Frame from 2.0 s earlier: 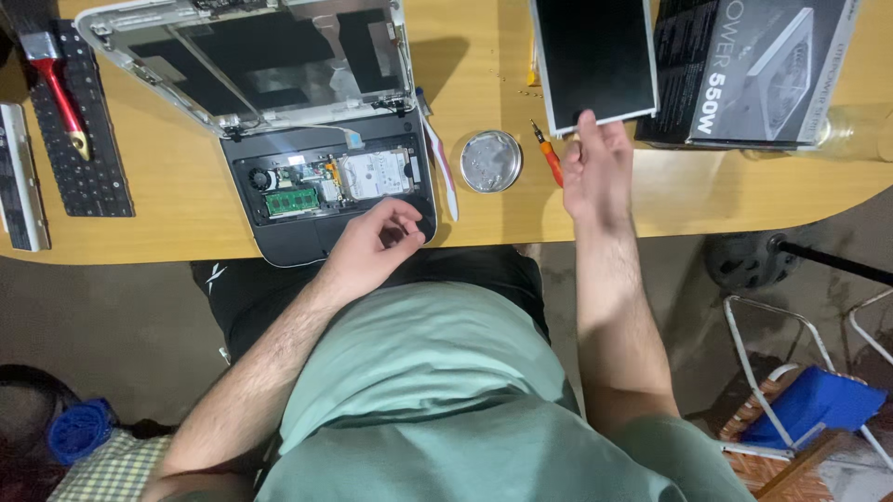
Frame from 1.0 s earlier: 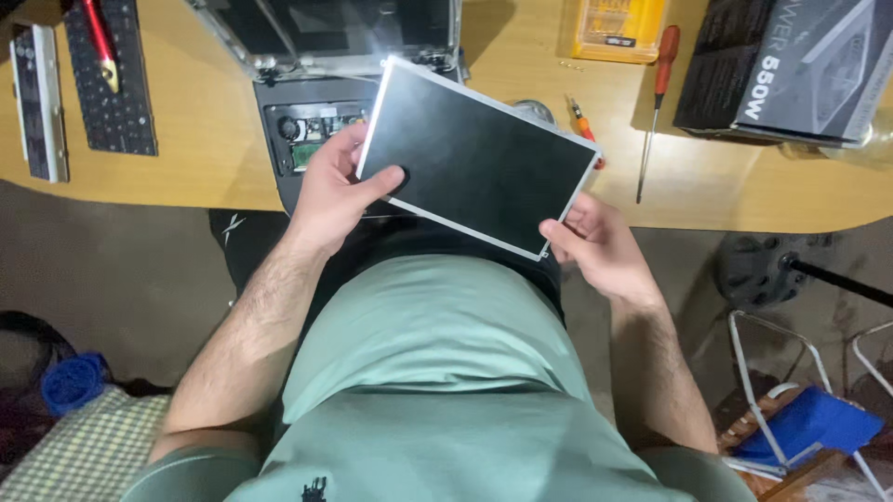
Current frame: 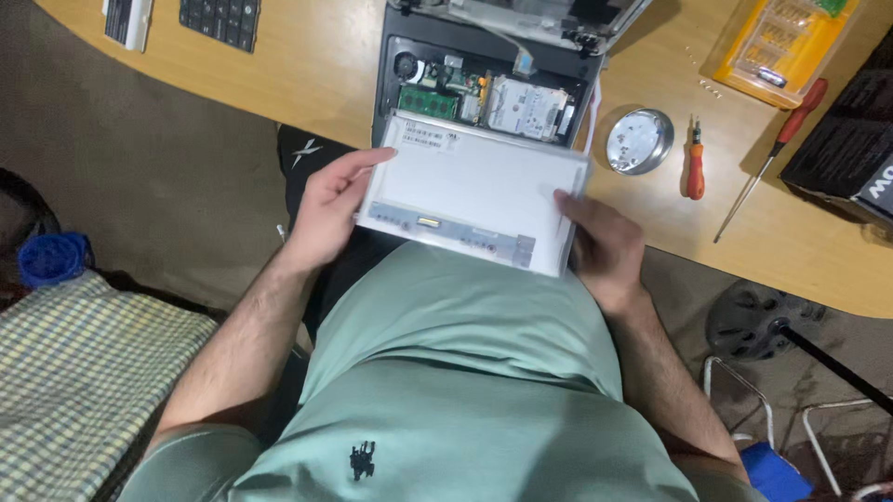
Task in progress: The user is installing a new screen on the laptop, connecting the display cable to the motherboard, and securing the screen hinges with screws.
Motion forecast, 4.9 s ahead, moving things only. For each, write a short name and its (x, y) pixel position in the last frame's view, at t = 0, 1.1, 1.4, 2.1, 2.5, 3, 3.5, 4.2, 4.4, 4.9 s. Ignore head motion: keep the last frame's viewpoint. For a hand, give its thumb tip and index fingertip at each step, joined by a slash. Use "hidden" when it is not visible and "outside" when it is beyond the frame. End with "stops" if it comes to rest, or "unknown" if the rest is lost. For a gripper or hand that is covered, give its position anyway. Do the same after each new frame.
LCD screen panel: (472, 192) (522, 160) (560, 198) (491, 184) (489, 179) (490, 175) (493, 174) (492, 172) (489, 171) (485, 164)
left hand: (373, 181)/(390, 158) (520, 115)/(529, 99) (504, 180)/(493, 186) (441, 118)/(438, 117) (422, 83)/(417, 75) (429, 71)/(431, 71) (428, 66)/(429, 69) (425, 76)/(426, 66) (426, 74)/(428, 65) (422, 96)/(434, 91)
right hand: (570, 226)/(555, 208) (578, 218)/(581, 197) (590, 222)/(590, 218) (561, 203)/(562, 198) (557, 207)/(552, 190) (556, 205)/(550, 185) (559, 205)/(553, 183) (558, 204)/(549, 185) (554, 205)/(542, 199) (537, 216)/(540, 188)

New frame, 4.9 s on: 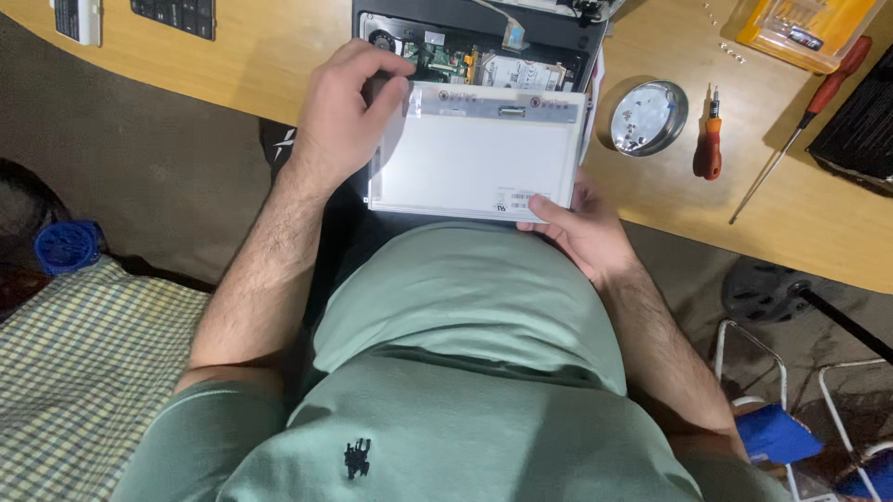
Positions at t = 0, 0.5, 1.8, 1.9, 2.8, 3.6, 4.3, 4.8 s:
LCD screen panel: (477, 152) (466, 136) (465, 126) (470, 122) (470, 105) stops
display cable with blue tab: (513, 35) (513, 35) (496, 34) (501, 33) (486, 16) (485, 6) hidden hidden
left hand: (400, 85)/(413, 78) (407, 62)/(410, 48) (489, 41)/(513, 18) (494, 36)/(504, 25) (475, 15)/(473, 23) (467, 12)/(474, 6) (467, 6)/(472, 10) (465, 3)/(476, 8)
right hand: (534, 208)/(538, 175) (534, 178)/(525, 153) (534, 166)/(522, 146) (537, 161)/(523, 143) (531, 147)/(518, 144) stops

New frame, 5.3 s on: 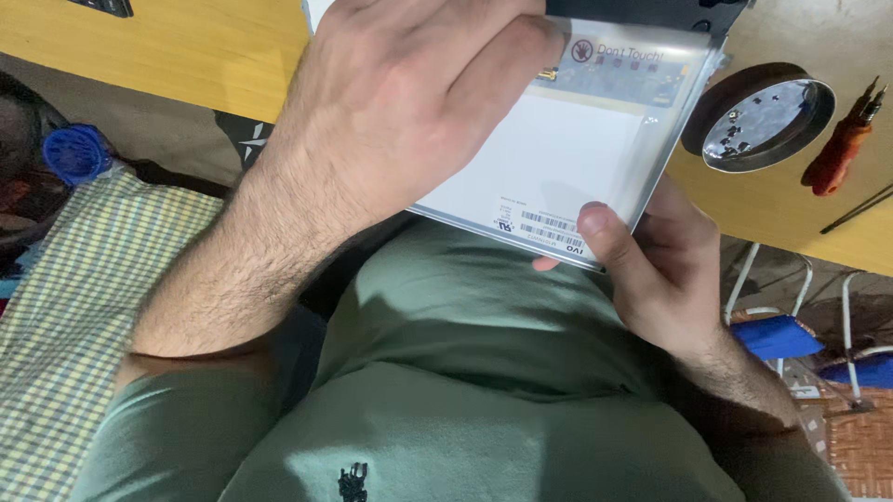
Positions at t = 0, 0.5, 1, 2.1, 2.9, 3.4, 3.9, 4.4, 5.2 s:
left hand: (508, 24)/(529, 48) (516, 28)/(527, 47) (516, 28)/(530, 46) (519, 22)/(515, 53) (491, 19)/(503, 63) (464, 30)/(496, 61) (458, 34)/(493, 66) (456, 40)/(475, 86) (492, 43)/(496, 78)

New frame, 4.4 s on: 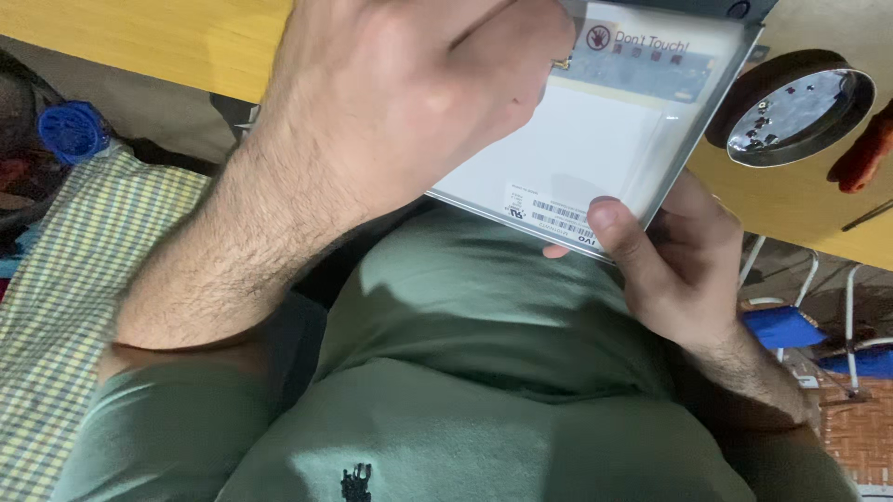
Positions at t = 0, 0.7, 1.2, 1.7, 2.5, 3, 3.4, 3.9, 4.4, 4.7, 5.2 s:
LCD screen panel: (533, 125) (534, 122) (531, 121) (529, 120) (529, 118) (520, 108) (483, 123) (470, 112) (459, 130) (465, 131) (459, 111)
display cable with blue tab: hidden hidden hidden (512, 55) (518, 75) (521, 86) hidden (651, 359) (623, 321) (680, 406) (643, 319)
left hand: (467, 16)/(488, 69) (508, 19)/(511, 60) unknown
right hand: (604, 220)/(597, 189) (607, 221)/(594, 201) (608, 217)/(595, 198) (607, 215)/(596, 197) (604, 207)/(590, 195) (611, 204)/(590, 179) (582, 208)/(565, 157) (584, 189)/(573, 136) (572, 199)/(556, 150) (576, 206)/(559, 150) (570, 181)/(562, 124)

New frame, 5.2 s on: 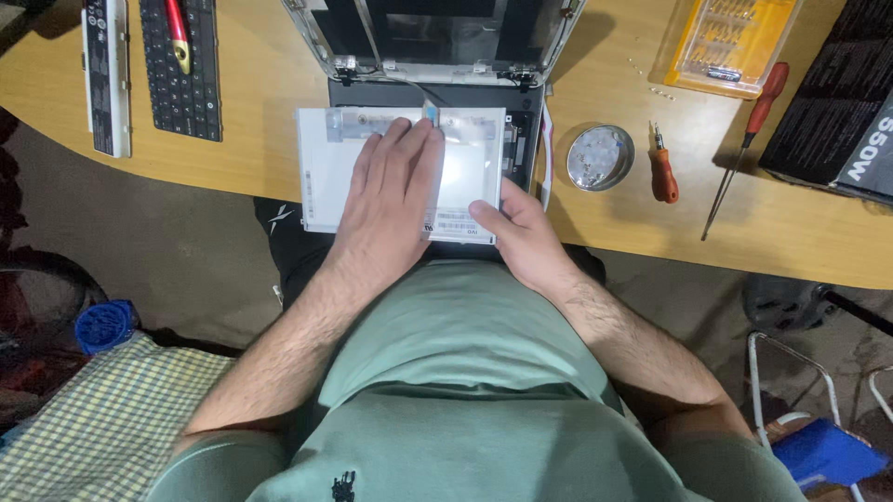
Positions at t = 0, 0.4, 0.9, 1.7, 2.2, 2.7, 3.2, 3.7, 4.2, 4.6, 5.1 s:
LCD screen panel: (402, 173) (407, 170) (409, 167) (416, 164) (418, 159) (421, 152) (420, 154) (430, 105) (429, 59) (429, 49) (398, 74)
open disassembled laptop: (435, 92) (435, 92) (435, 92) (435, 92) (435, 92) (435, 92) (435, 92) (435, 92) (435, 92) (427, 103) (413, 161)
left hand: (427, 223)/(440, 142) (420, 220)/(444, 140) (429, 219)/(447, 140) (402, 231)/(391, 157) (329, 177)/(338, 173) (328, 175)/(335, 174) (335, 168)/(342, 164) (330, 110)/(331, 100) (336, 78)/(295, 36) (331, 75)/(335, 65) (316, 138)/(317, 109)
right hand: (476, 205)/(465, 178) (475, 208)/(467, 177) (478, 209)/(467, 186) (488, 203)/(476, 186) (501, 197)/(497, 174) (493, 191)/(501, 160) (541, 176)/(528, 147) (542, 120)/(532, 108) (534, 84)/(556, 87) (527, 70)/(535, 59) (500, 75)/(509, 65)

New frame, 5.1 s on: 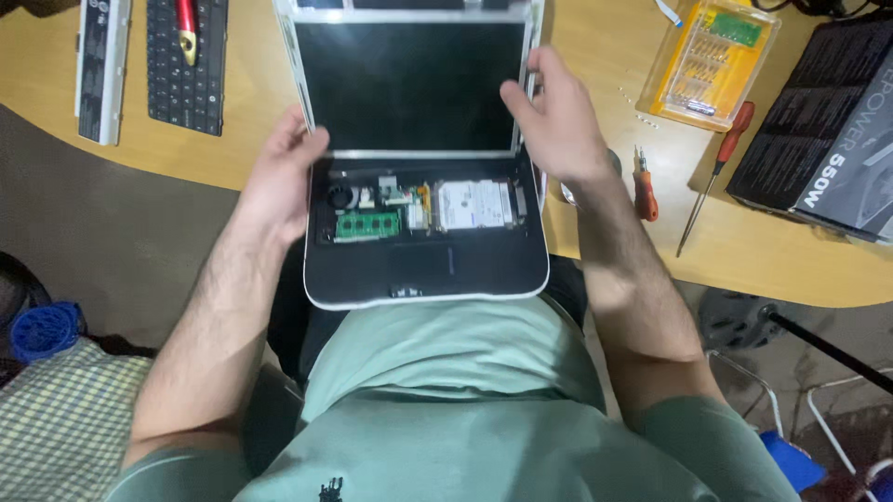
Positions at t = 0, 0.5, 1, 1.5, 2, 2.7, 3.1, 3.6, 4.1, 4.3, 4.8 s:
LCD screen panel: (412, 84) (429, 168) (427, 171) (425, 160) (426, 147) (424, 142) (423, 144) (423, 136) stops
open disassembled laptop: (421, 167) (432, 229) (432, 222) (432, 222) (432, 222) (432, 222) (432, 222) (431, 219) (432, 214) stops
white and pink toothbrush: (527, 155) (527, 155) (527, 155) (527, 155) (527, 155) (527, 155) (527, 155) (539, 153) (545, 131) (544, 52) (577, 34)
left hand: (324, 138)/(325, 111) (359, 230)/(336, 170) (365, 235)/(339, 186) (366, 228)/(338, 196) (364, 218)/(341, 187) (361, 214)/(339, 185) (349, 212)/(332, 180) (346, 205)/(329, 156) (345, 203)/(331, 151) (347, 198)/(331, 145) (349, 196)/(329, 143)
right hand: (510, 92)/(518, 84) (496, 181)/(521, 156) (490, 213)/(517, 164) (493, 206)/(519, 161) (493, 181)/(520, 143) (487, 194)/(516, 137) (492, 198)/(507, 143) (537, 170)/(547, 149) (542, 138)/(544, 126) (550, 67)/(546, 51) (548, 135)/(553, 106)

